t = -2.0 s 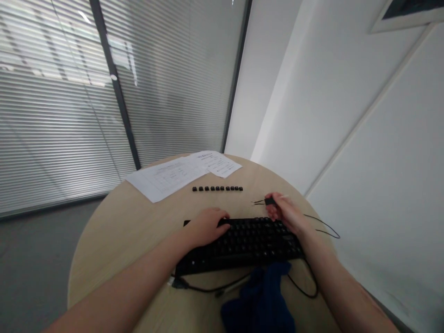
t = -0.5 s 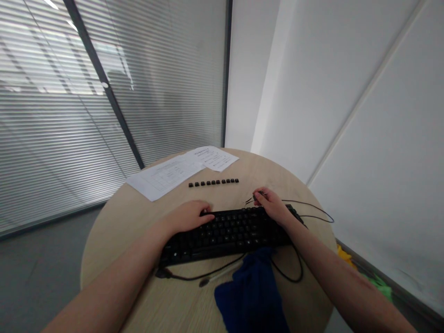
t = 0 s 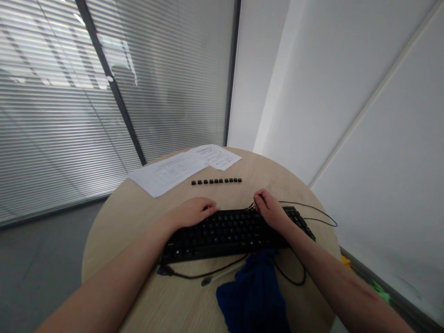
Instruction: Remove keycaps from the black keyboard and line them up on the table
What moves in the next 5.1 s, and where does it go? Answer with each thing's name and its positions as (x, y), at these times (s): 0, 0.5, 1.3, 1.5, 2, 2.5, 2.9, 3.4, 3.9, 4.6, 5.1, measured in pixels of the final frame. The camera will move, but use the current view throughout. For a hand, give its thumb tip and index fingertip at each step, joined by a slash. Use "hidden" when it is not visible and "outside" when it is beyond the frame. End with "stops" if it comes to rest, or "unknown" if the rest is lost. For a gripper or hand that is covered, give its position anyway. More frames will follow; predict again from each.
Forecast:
wire keycap puller: (257, 201) (255, 200) (257, 200) (257, 201) (256, 205) (247, 219) (245, 220) (245, 218) (257, 208) (249, 219) (259, 189)
black keycap: hidden (246, 211) (246, 211) (247, 210) (242, 206) (229, 209) (230, 209) (227, 206) (229, 207) (235, 212) (249, 189)
left hand: (217, 209)/(212, 215) (216, 212)/(213, 215) (216, 212)/(213, 216) (216, 212)/(213, 215) (220, 213)/(220, 213) (230, 213)/(227, 213) (230, 213)/(226, 215) (229, 210)/(224, 213) (228, 211)/(224, 213) (231, 216)/(233, 219) (220, 211)/(223, 213)
right hand: (254, 197)/(255, 202) (252, 198)/(251, 199) (255, 198)/(254, 201) (257, 196)/(257, 201) (253, 202)/(253, 205) (245, 221)/(242, 222) (243, 224)/(238, 225) (242, 219)/(237, 219) (255, 205)/(247, 207) (239, 219)/(238, 214) (251, 193)/(252, 190)

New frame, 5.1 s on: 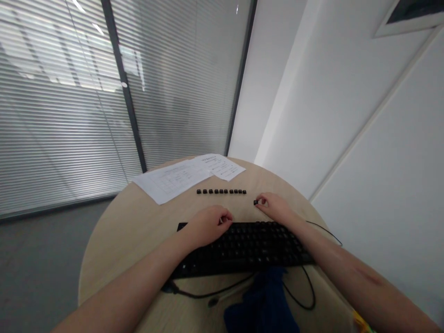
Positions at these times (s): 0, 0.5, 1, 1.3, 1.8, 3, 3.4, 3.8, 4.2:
wire keycap puller: (265, 202) (258, 190) (260, 191) (278, 194) (276, 206) (268, 213) (265, 215) (274, 213) (269, 214)
black keycap: (255, 202) (248, 192) stops
right hand: (257, 206)/(257, 203) (251, 194)/(250, 192) (251, 194)/(250, 190) (276, 179)/(266, 187) (274, 205)/(271, 204) (266, 208)/(265, 214) (263, 213)/(262, 217) (274, 205)/(271, 214) (266, 213)/(265, 217)

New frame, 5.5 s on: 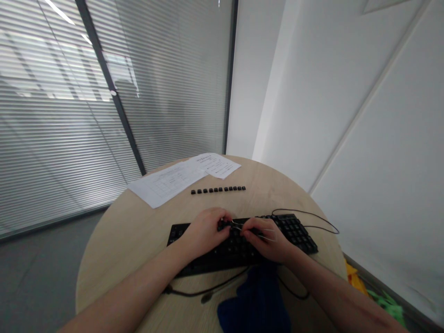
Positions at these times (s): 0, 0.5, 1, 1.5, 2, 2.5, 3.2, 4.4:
wire keycap puller: (250, 230) (257, 222) (248, 226) (250, 228) (271, 195) (268, 188) (265, 178) (272, 208)
black keycap: (229, 223) (228, 218) (232, 222) (235, 225) (259, 195) (249, 188) stops
left hand: (226, 229)/(231, 226) (225, 222)/(228, 218) (231, 229)/(234, 219) (235, 232)/(238, 220) (227, 232)/(229, 218) (223, 231)/(225, 217) (222, 231)/(224, 220) (220, 228)/(223, 222)
right hand: (245, 233)/(244, 237) (257, 216)/(248, 222) (242, 229)/(240, 222) (241, 231)/(239, 226) (261, 198)/(262, 196) (251, 189)/(252, 189) (255, 175)/(253, 179) (272, 197)/(269, 206)

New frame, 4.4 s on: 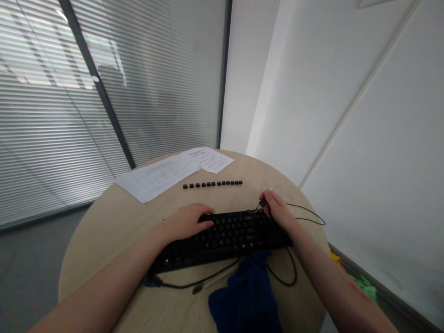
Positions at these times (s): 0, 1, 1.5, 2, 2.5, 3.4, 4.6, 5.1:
right hand: (264, 191)/(260, 200) (260, 194)/(259, 201) (260, 197)/(258, 203) (261, 196)/(260, 202) (262, 195)/(261, 203) (263, 195)/(261, 202) (258, 199)/(256, 205) (259, 198)/(257, 204)

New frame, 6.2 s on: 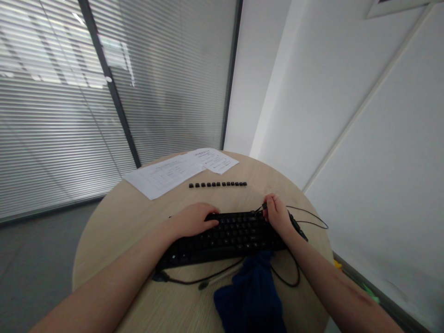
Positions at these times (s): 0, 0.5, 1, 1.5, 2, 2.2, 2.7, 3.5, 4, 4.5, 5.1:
wire keycap puller: (265, 205) (265, 205) (261, 204) (264, 204) (260, 205) (260, 204) (261, 205) (263, 209) (265, 208) (275, 204) (264, 209)
left hand: (217, 222)/(220, 216) (217, 222)/(219, 216) (235, 225)/(238, 221) (244, 214)/(250, 216) (244, 216)/(249, 216) (244, 215)/(249, 216) (244, 215)/(249, 216) (249, 212)/(247, 210) (250, 213)/(248, 211) (249, 209)/(249, 207) (249, 209)/(249, 207)
right hand: (266, 197)/(264, 204) (267, 198)/(264, 204) (260, 200)/(257, 206) (265, 197)/(262, 205) (260, 199)/(258, 205) (260, 199)/(258, 205) (263, 198)/(261, 206) (261, 205)/(260, 211) (268, 201)/(263, 210) (281, 197)/(274, 206) (253, 208)/(251, 203)

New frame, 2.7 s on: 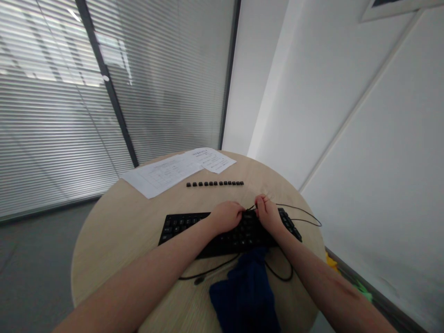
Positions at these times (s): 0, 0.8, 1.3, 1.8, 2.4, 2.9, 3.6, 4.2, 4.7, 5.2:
wire keycap puller: (257, 204) (258, 208) (260, 207) (271, 203) (259, 208) (267, 190) (254, 181) (276, 176) (270, 195) (264, 201)
black keycap: (246, 212) (245, 207) (246, 209) (246, 205) (246, 204) (256, 189) (247, 183) stops
right hand: (259, 198)/(257, 205) (257, 204)/(255, 210) (263, 200)/(259, 209) (276, 196)/(269, 205) (249, 207)/(247, 202) (258, 192)/(257, 189) (248, 185)/(247, 184) (277, 164)/(265, 171) (264, 196)/(263, 194) (262, 198)/(259, 202)

